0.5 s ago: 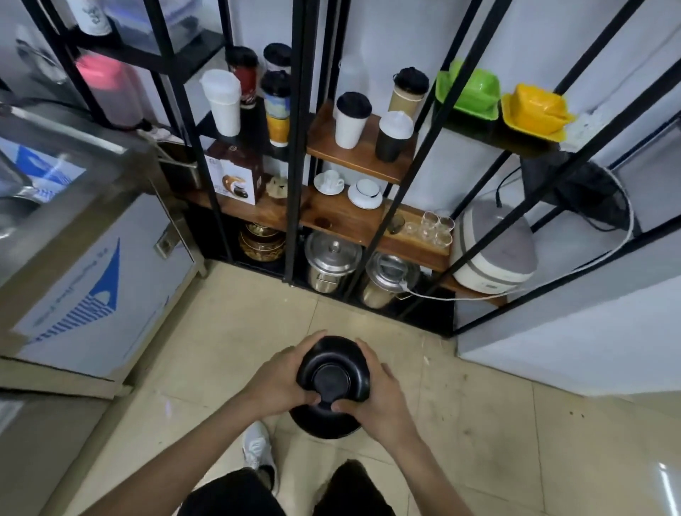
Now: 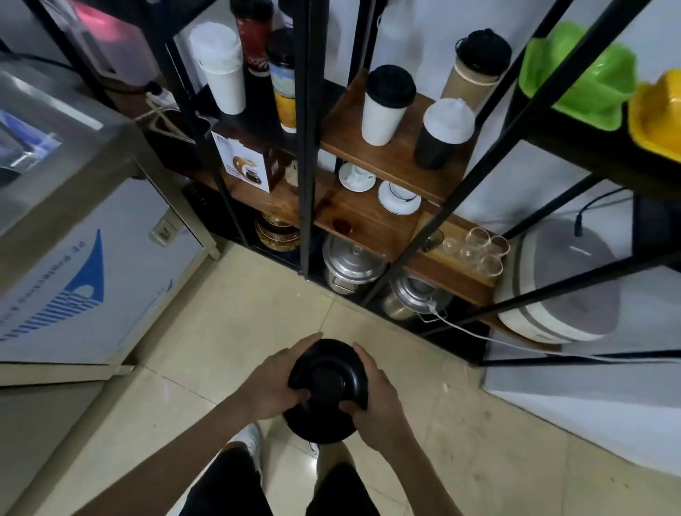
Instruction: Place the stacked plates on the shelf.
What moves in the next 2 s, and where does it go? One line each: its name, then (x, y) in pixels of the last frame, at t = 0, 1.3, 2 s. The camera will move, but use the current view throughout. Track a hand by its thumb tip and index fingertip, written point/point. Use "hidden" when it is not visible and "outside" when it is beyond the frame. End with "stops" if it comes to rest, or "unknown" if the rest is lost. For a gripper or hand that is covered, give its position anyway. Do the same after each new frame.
stack of black plates: (326, 390) (363, 226) (361, 215)
left hand: (305, 396)/(321, 333) (345, 222)/(347, 206) (344, 208)/(343, 197)
right hand: (346, 408)/(354, 347) (382, 233)/(380, 223) (382, 223)/(387, 211)

